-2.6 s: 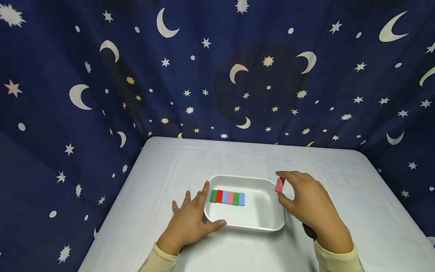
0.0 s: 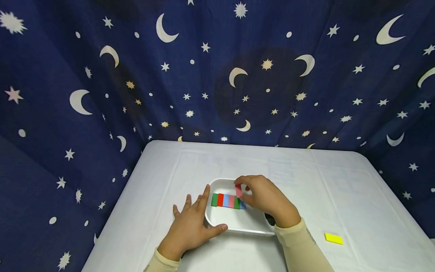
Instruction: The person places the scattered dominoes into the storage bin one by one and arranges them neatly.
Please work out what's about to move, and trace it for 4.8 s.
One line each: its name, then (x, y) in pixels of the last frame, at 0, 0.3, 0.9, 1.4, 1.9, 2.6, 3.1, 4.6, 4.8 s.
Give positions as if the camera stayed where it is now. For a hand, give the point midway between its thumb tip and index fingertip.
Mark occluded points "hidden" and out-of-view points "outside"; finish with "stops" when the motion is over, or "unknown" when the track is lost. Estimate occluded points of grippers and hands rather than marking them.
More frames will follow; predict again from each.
pink domino: (239, 191) (245, 198) (249, 201) stops
right hand: (245, 192) (251, 196) (254, 198) (254, 198) (251, 198) (250, 191) (250, 183) (302, 207) (301, 208)

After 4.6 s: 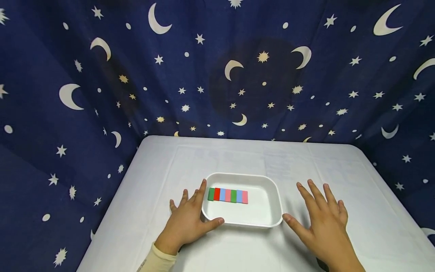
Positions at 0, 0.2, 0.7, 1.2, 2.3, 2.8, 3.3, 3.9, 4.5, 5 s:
yellow domino: (328, 230) (328, 230) (328, 230) (328, 230) (328, 230) (323, 226) (323, 226) (322, 225) (315, 221) (315, 221)
right hand: (298, 201) (297, 202) (291, 207) (306, 201) (331, 227) (333, 227) (333, 225) (328, 223) (322, 220) (323, 220)

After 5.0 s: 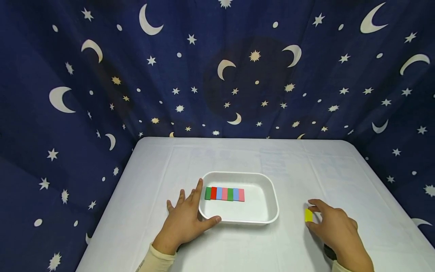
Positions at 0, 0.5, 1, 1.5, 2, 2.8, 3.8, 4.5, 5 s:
yellow domino: (309, 215) (306, 214) (297, 202) (273, 186) (255, 180) (236, 181) (246, 194) stops
right hand: (316, 214) (313, 213) (304, 202) (281, 186) (262, 181) (243, 182) (252, 192) stops

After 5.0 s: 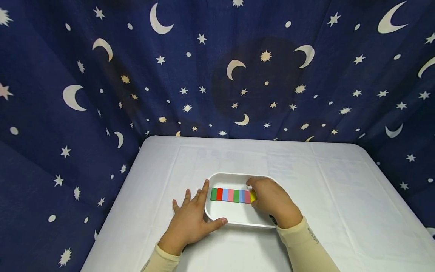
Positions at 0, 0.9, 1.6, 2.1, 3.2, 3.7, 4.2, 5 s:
right hand: (259, 195) (254, 196) (251, 193) (250, 187) (262, 203) (286, 210) (292, 210) (301, 220)

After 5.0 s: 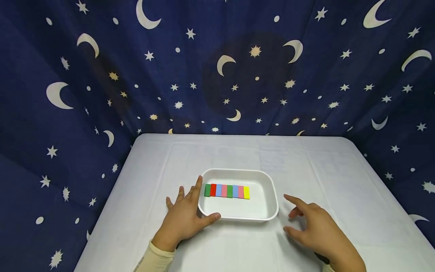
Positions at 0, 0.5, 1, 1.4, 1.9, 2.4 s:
right hand: (291, 213) (299, 223) (303, 223) (305, 220) (319, 213) (329, 212)

